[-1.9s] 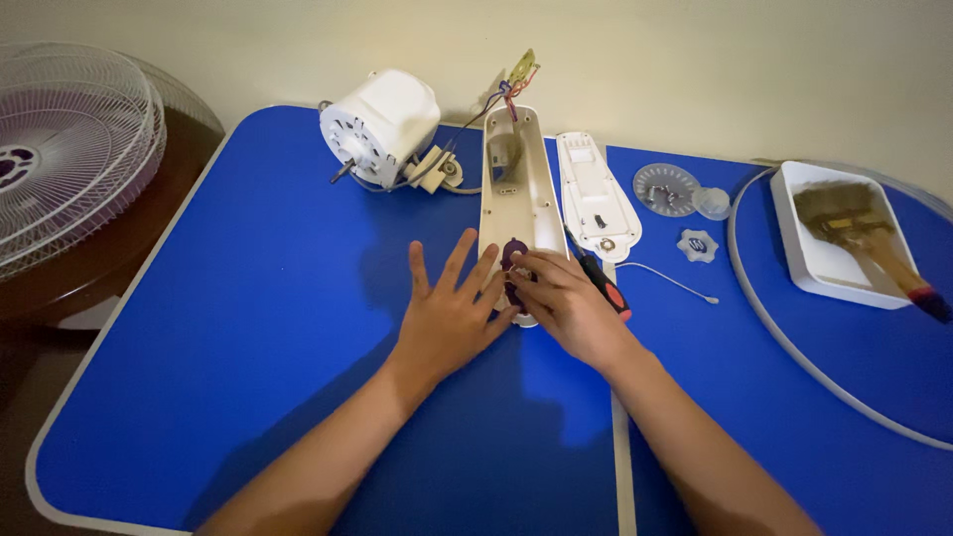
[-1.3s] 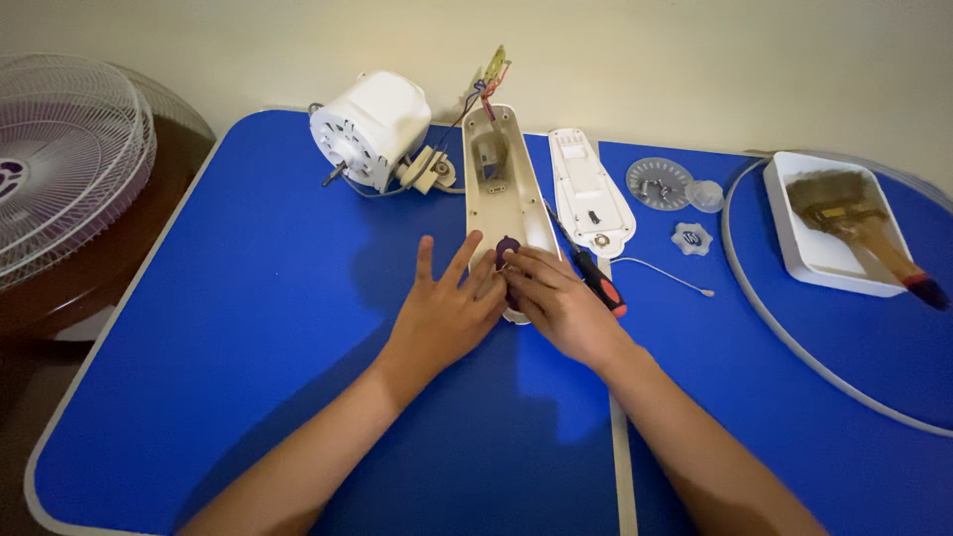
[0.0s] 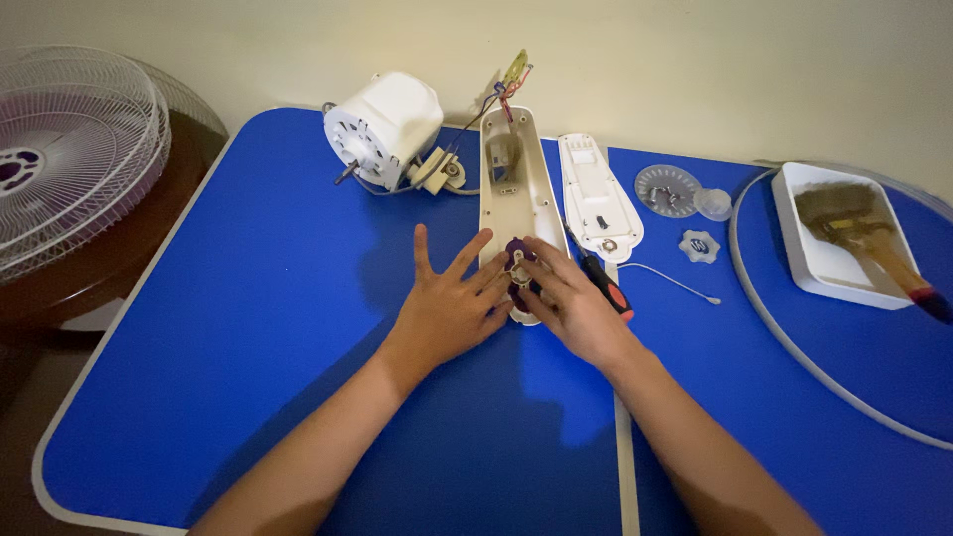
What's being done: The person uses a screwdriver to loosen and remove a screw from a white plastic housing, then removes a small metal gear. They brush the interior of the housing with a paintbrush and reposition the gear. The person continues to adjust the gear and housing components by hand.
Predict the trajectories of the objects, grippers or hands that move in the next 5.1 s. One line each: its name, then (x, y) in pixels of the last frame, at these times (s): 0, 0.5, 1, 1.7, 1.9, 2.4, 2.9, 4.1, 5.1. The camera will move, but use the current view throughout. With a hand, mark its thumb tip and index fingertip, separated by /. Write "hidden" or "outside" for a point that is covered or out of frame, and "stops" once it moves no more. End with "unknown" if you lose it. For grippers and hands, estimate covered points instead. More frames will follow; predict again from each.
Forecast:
small round metal gear: (610, 246) (610, 246) (610, 246) (610, 246) (610, 246) (607, 239) (612, 241) (527, 274) (524, 273)
left hand: (507, 306)/(506, 276) (509, 305)/(504, 281) (508, 298)/(505, 280) (487, 282)/(476, 231) (489, 279)/(470, 228) (491, 272)/(478, 211) (499, 276)/(479, 221) (507, 282)/(488, 219) (509, 281)/(485, 221)
right hand: (522, 296)/(518, 260) (522, 296)/(519, 260) (523, 297)/(518, 262) (559, 261)/(563, 243) (563, 256)/(564, 242) (617, 238)/(616, 225) (616, 243)/(612, 235) (541, 272)/(536, 268) (527, 279)/(532, 270)

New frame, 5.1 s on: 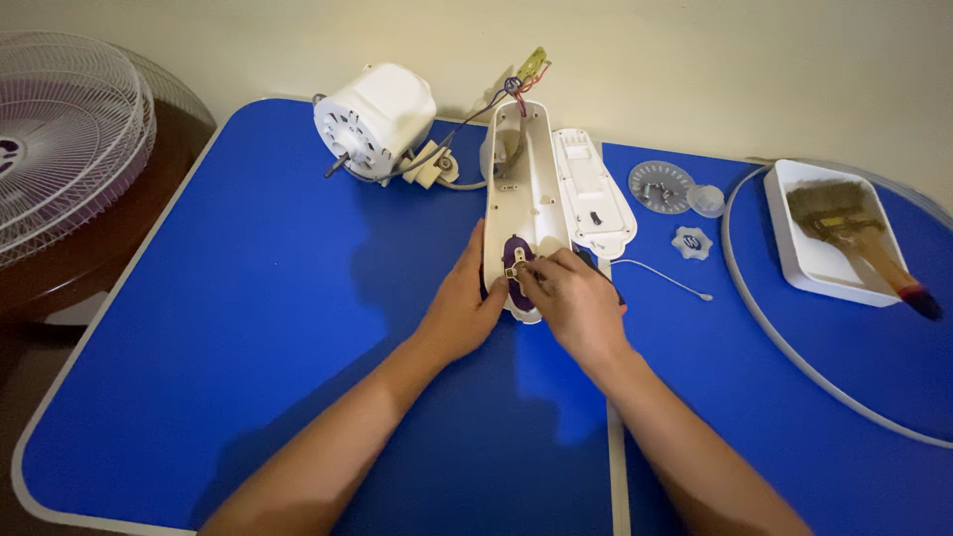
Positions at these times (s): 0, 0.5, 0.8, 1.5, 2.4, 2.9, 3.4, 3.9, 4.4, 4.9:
left hand: (503, 277)/(479, 216) (504, 278)/(476, 215) (501, 278)/(478, 217) (504, 277)/(477, 215) (507, 297)/(514, 269) (504, 299)/(517, 261) (507, 296)/(519, 260) stops

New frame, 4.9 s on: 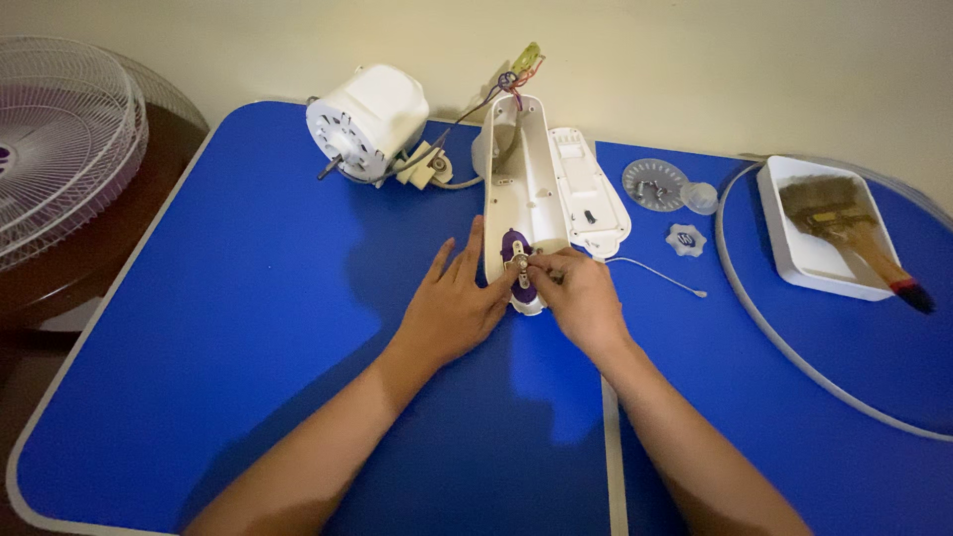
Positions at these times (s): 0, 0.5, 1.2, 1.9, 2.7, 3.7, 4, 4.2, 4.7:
left hand: (506, 300)/(521, 256) (506, 295)/(509, 259) (505, 298)/(514, 264) (503, 295)/(510, 267) (504, 295)/(511, 255) (498, 291)/(492, 231) (495, 293)/(479, 231) (458, 262)/(450, 220) (485, 279)/(469, 228)
right hand: (533, 271)/(529, 258) (533, 270)/(529, 259) (531, 274)/(529, 261) (528, 275)/(526, 262) (531, 270)/(532, 257) (565, 244)/(575, 255) (575, 233)/(580, 247) (588, 224)/(589, 231) (569, 238)/(573, 256)

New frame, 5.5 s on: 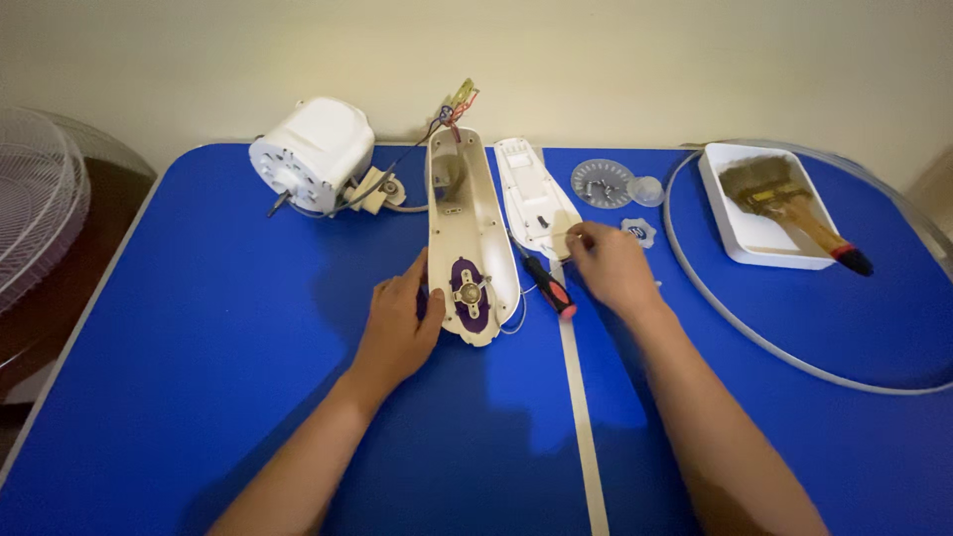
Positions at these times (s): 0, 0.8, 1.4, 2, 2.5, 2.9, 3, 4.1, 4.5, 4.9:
white plastic fan housing: (469, 231) (477, 230) (476, 232) (477, 242) (469, 246) (462, 231) (461, 228) (431, 277) stops
small circuit board with wires: (463, 95) (463, 95) (463, 95) (481, 106) (468, 103) (425, 137) (442, 152) (452, 221) (463, 218) (451, 222)
left hand: (438, 293)/(428, 248) (448, 305)/(427, 243) (450, 312)/(428, 244) (437, 314)/(426, 254) (450, 316)/(429, 254) (445, 276)/(419, 232) (449, 270)/(424, 232) (448, 238)/(429, 206) (455, 232)/(434, 196) (445, 239)/(424, 203)
right hand: (569, 236)/(572, 232) (636, 246)/(640, 232) (572, 270)/(570, 253) (513, 89)/(499, 134) (482, 103)/(481, 112) (447, 140)/(446, 136) (459, 159)/(459, 151) (776, 190)/(781, 184) (848, 224)/(842, 247) (800, 234)/(799, 254)

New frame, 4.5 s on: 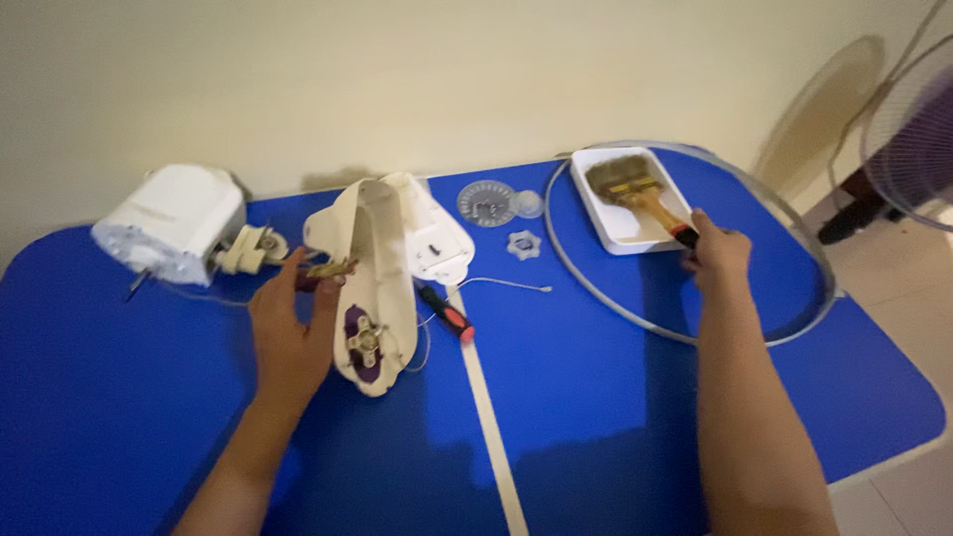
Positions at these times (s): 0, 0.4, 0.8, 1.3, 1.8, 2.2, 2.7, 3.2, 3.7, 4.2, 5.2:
small circuit board with wires: (331, 270) (320, 276) (309, 282) (270, 291) (268, 292) (272, 288) (269, 288) (296, 306) (297, 317) (301, 318) hidden
wide wooden-handled paintbrush: (643, 195) (635, 195) (647, 169) (358, 253) (351, 276) (353, 309) (364, 296) (386, 276) (405, 255) (408, 266) (389, 299)
left hand: (332, 283)/(304, 251) (324, 292)/(295, 260) (308, 294)/(297, 272) (278, 313)/(280, 312) (288, 310)/(287, 287) (285, 311)/(284, 289) (279, 310)/(278, 291) (297, 324)/(295, 302) (298, 329)/(292, 306) (296, 329)/(291, 315) (288, 332)/(282, 317)
right hand: (697, 206)/(698, 226) (664, 222)/(668, 239) (695, 178)/(688, 177) (457, 202)/(451, 201) (350, 252)/(354, 225) (352, 291)/(343, 270) (358, 267)/(349, 250) (388, 244)/(382, 234) (413, 231)/(409, 240) (419, 242)/(415, 250) (394, 278)/(390, 283)

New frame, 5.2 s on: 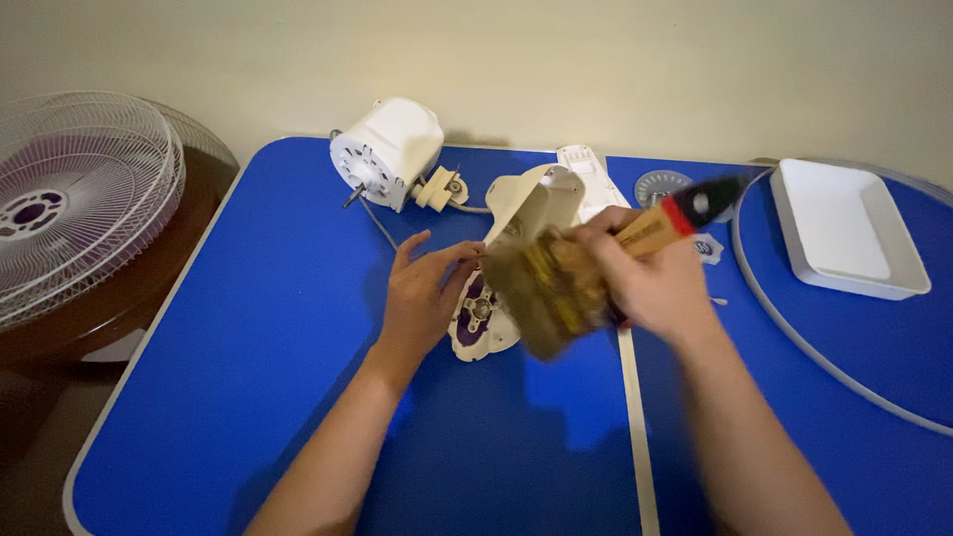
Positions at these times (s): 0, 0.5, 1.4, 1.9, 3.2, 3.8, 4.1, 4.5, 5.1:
small circuit board with wires: hidden hidden (483, 241) hidden (503, 261) (504, 265) (504, 256) (495, 245) (507, 229)
wide wooden-handled paintbrush: (610, 256) (601, 248) (615, 264) (602, 267) (680, 214) (643, 214) (666, 230) (798, 208) (896, 241)
left hand: (474, 263)/(474, 249) (475, 263)/(475, 248) (477, 245)/(472, 238) (477, 247)/(472, 237) (479, 262)/(484, 245) (491, 270)/(491, 249) (481, 258)/(480, 240) (483, 245)/(481, 229) (496, 235)/(492, 217)
right hand: (595, 238)/(587, 242) (582, 236)/(572, 233) (582, 243)/(574, 231) (566, 257)/(566, 239) (658, 189)/(651, 200) (642, 187)/(633, 197) (657, 198)/(650, 200) (789, 172)/(771, 193) (872, 254)/(888, 242)

